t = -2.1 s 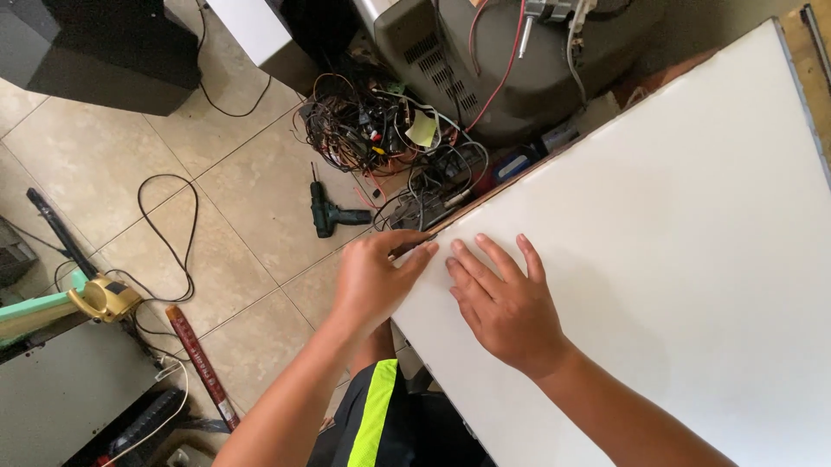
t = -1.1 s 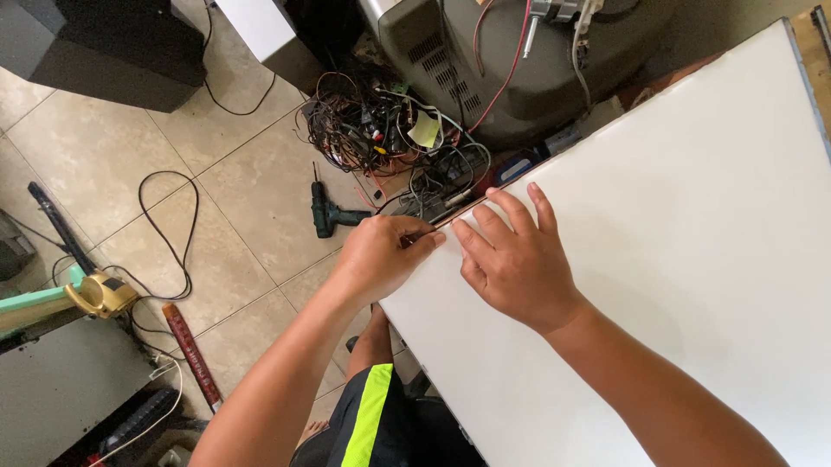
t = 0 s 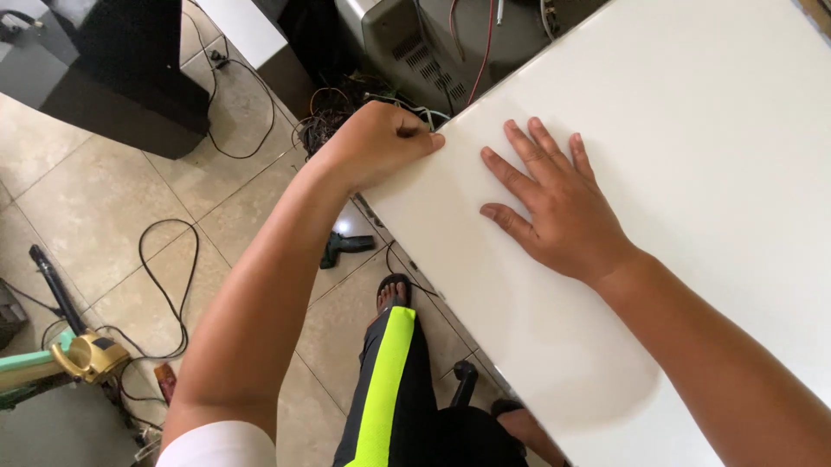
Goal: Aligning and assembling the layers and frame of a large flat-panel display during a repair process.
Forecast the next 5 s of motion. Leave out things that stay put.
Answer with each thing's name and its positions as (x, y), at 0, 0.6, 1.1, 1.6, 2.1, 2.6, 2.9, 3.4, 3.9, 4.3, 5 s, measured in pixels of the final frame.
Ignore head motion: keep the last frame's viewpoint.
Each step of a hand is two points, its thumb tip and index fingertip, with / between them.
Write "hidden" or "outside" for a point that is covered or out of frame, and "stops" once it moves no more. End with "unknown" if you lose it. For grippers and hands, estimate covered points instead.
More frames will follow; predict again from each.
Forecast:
large thin white diffuser sheet: (675, 195) (675, 195) (675, 195) (675, 195) (675, 195) (675, 195) (675, 195) (703, 306) (680, 301) (669, 302) (667, 299)
left hand: (438, 140)/(413, 166) (442, 300)/(453, 306) (488, 352)/(489, 352) (568, 464)/(577, 464) outside (571, 464)/outside outside outside outside outside outside
right hand: (487, 219)/(482, 157) outside/(577, 454) outside outside outside outside outside outside outside outside outside

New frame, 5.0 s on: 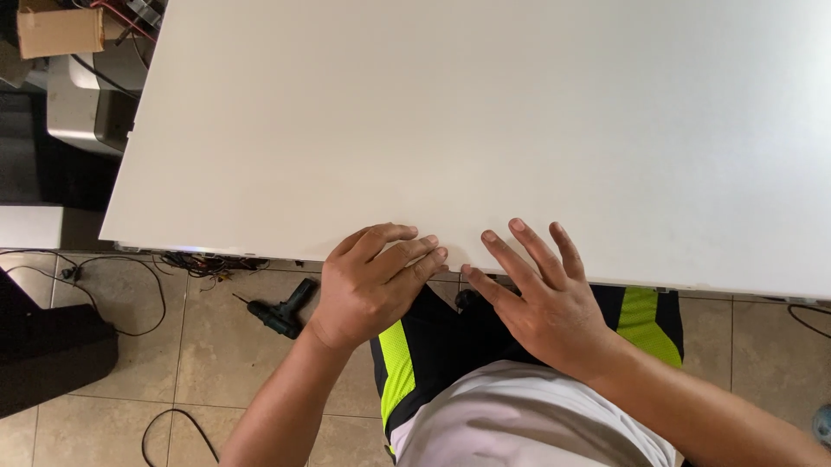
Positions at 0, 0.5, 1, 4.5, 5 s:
large thin white diffuser sheet: (487, 104) (490, 103) (490, 100) (605, 10) (605, 10)
right hand: (494, 281)/(470, 272) (502, 284)/(482, 279) (508, 271)/(506, 265) outside (753, 279)/(733, 274)

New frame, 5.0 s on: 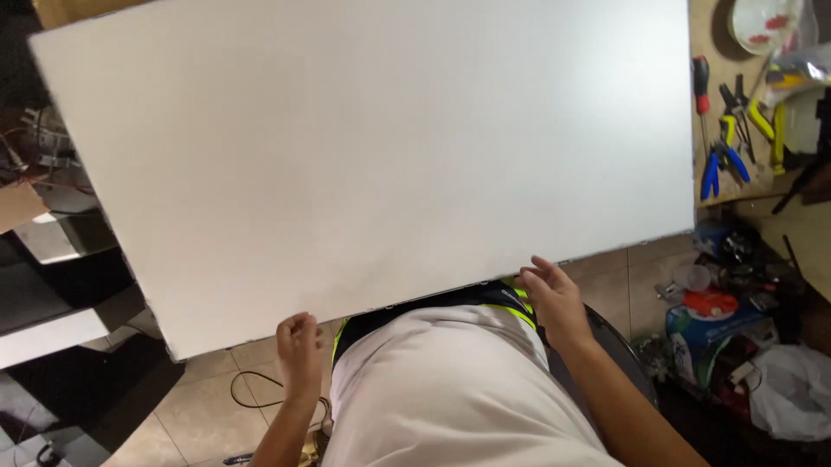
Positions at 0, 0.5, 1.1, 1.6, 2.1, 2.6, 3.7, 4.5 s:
large thin white diffuser sheet: (396, 143) (396, 143) (440, 163) (453, 205) (452, 194) (422, 161) (419, 144) (421, 166)
left hand: (312, 318)/(309, 318) (358, 307)/(353, 288) (417, 306)/(414, 291) (449, 292)/(449, 295) (449, 293)/(449, 302) (454, 301)/(443, 303) (378, 306)/(390, 309) (351, 310)/(362, 315)
right hand: (527, 274)/(529, 259) (533, 263)/(537, 257) (547, 264)/(548, 265) (524, 272)/(530, 269) (532, 280)/(547, 266) (682, 162)/(704, 154) (721, 129)/(722, 123) (691, 143)/(696, 127)

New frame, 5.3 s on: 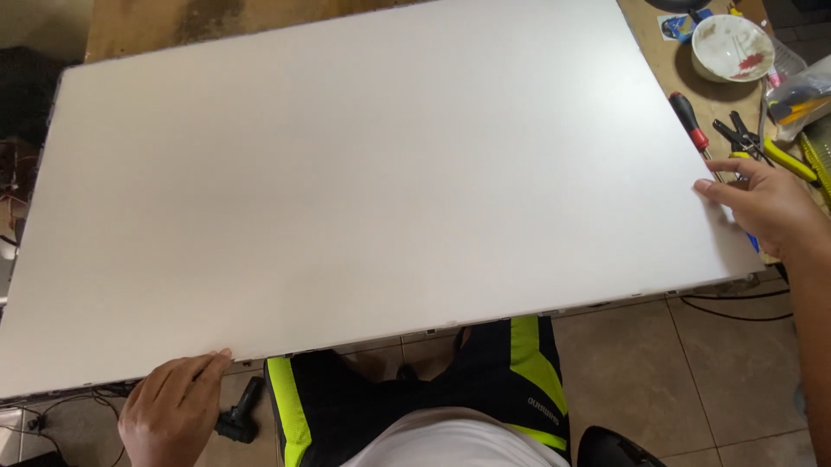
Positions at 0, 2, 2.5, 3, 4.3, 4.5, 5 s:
large thin white diffuser sheet: (364, 175) (296, 200) (239, 230) (218, 247) (200, 250) (205, 246) (229, 238)
left hand: (213, 355)/(225, 353) (223, 352)/(197, 357) (227, 355)/(191, 365) (225, 352)/(182, 364) (217, 355)/(179, 370) (218, 354)/(176, 370) (225, 354)/(186, 370)

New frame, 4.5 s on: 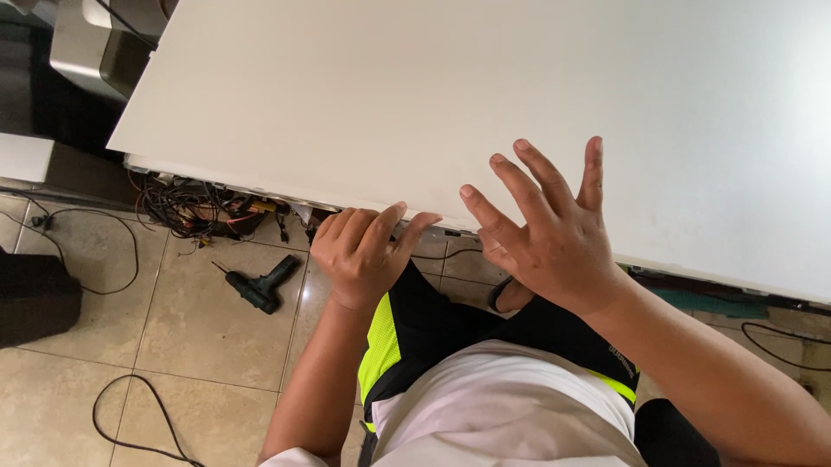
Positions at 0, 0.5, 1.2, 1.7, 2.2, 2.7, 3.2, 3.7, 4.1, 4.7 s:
large thin white diffuser sheet: (506, 84) (522, 88) (490, 72) (521, 62) (520, 68) (551, 62) (556, 71) (544, 71) (535, 68) (540, 61)
left hand: (439, 213)/(401, 212) (436, 216)/(399, 217) (436, 222)/(396, 216) (342, 252)/(345, 260) (311, 235)/(324, 237) (430, 255)/(435, 243) (455, 257)/(454, 234) (439, 259)/(441, 246) (430, 267)/(431, 259) (434, 270)/(437, 258)
right hand: (484, 212)/(462, 188) (483, 215)/(474, 188) (482, 220)/(495, 202) (495, 217)/(490, 210) (487, 220)/(489, 214) (488, 222)/(496, 224) (491, 223)/(495, 224) (487, 223)/(501, 228) (496, 219)/(508, 232) (496, 211)/(514, 236)

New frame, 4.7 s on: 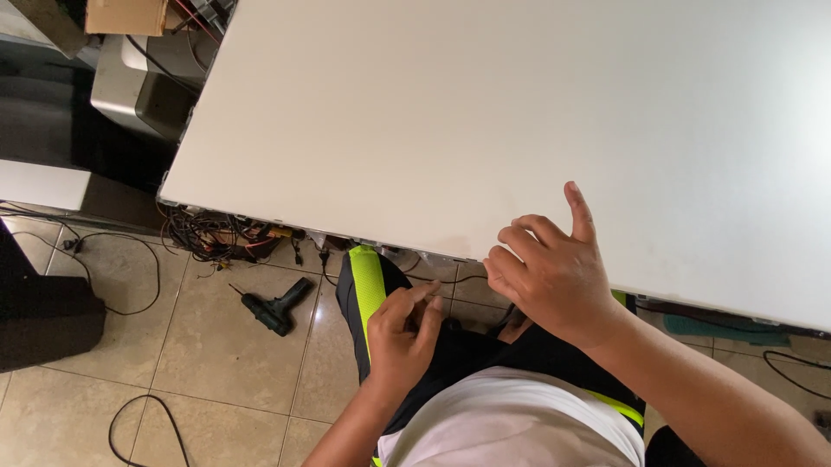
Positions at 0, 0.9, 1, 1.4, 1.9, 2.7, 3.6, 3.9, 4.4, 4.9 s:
large thin white diffuser sheet: (532, 104) (529, 105) (531, 105) (514, 114) (484, 104) (519, 109) (548, 114) (548, 114) (542, 107) (582, 99)
left hand: (436, 299)/(439, 287) (445, 287)/(451, 260) (448, 289)/(456, 261) (439, 289)/(459, 269) (446, 281)/(466, 266) (442, 283)/(460, 267) (432, 251)/(427, 235) (424, 244)/(426, 228) (426, 242)/(427, 225) (479, 251)/(445, 231)
right hand: (495, 242)/(512, 267) (501, 241)/(519, 267) (502, 244)/(513, 266) (514, 265)/(492, 257) (511, 268)/(493, 255) (505, 271)/(507, 245) (527, 261)/(528, 229) (524, 260)/(524, 232) (517, 254)/(513, 238) (532, 265)/(534, 252)

